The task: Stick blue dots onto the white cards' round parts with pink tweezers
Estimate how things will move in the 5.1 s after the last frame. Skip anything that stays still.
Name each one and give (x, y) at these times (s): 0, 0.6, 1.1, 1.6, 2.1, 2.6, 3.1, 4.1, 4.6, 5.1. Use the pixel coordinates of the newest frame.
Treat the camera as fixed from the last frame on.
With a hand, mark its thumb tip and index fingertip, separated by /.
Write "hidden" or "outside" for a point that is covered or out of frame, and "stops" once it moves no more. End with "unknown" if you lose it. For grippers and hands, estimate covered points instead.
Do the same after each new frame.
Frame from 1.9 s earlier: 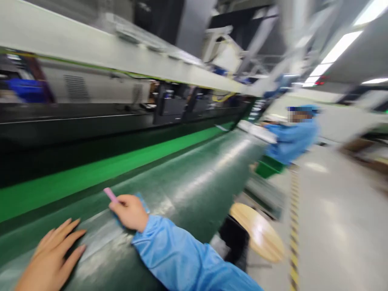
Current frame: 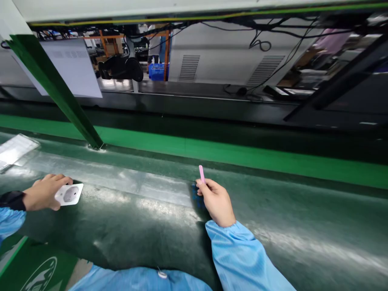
pink tweezers: (202, 178) (195, 174) (233, 176) (206, 186) (207, 188) (206, 186) (199, 186) stops
white card with round part: (69, 194) (115, 197) (164, 199) (163, 213) (165, 217) (165, 217) (169, 220) stops
blue dot sticker: hidden hidden hidden hidden hidden (191, 199) (179, 199) stops
right hand: (194, 178)/(193, 186) (188, 177)/(188, 185) (226, 166)/(217, 173) (187, 185)/(195, 190) (190, 187)/(197, 193) (189, 186)/(196, 192) (184, 184)/(190, 192) (180, 187)/(184, 192) stops

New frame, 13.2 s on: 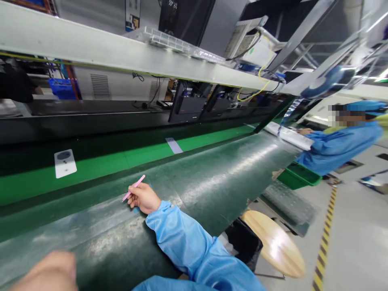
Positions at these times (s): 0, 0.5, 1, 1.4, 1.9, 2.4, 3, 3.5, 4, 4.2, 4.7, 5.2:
pink tweezers: (134, 188) (148, 166) (158, 150) (165, 139) (122, 241) (139, 181) (140, 184) (139, 184) (138, 186) (131, 194) stops
white card with round part: (174, 145) (174, 145) (168, 143) (163, 141) (103, 250) (105, 251) (109, 251) (109, 251) (115, 248) stops
blue dot sticker: hidden hidden hidden hidden hidden hidden hidden (132, 203) (128, 209) (119, 222) stops

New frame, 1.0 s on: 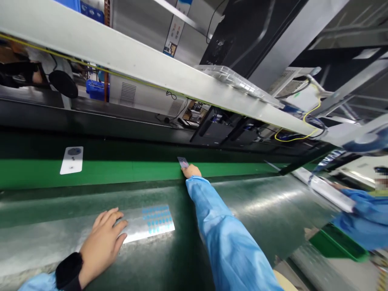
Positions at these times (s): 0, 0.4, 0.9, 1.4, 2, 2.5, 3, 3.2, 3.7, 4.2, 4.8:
pink tweezers: (177, 169) (185, 159) (124, 263) (155, 198) (154, 201) (153, 201) (153, 203) (145, 211) (143, 213) stops
white card with round part: (187, 164) (183, 161) (108, 270) (109, 272) (114, 274) (114, 274) (121, 272) stops
blue dot sticker: hidden hidden hidden hidden hidden (142, 221) (139, 227) (128, 240) stops
left hand: (119, 232)/(126, 227) (121, 230)/(125, 224) (122, 234)/(120, 220) (116, 244)/(116, 229) (112, 253)/(117, 236) (112, 258)/(112, 237) (120, 255)/(120, 234) stops

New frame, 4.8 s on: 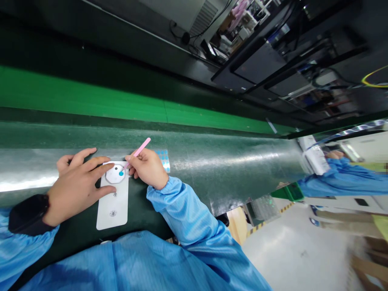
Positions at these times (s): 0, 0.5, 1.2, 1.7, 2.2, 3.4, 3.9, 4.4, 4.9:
left hand: (113, 183)/(114, 167) (112, 182)/(113, 167) (111, 183)/(116, 172) (107, 183)/(117, 178) (106, 184)/(116, 178) (104, 181)/(112, 176) stops
right hand: (121, 157)/(127, 164) (121, 158)/(126, 164) (119, 160)/(124, 163) (117, 161)/(123, 165) (116, 155)/(123, 160) (110, 150)/(121, 158) (111, 154)/(120, 158) stops

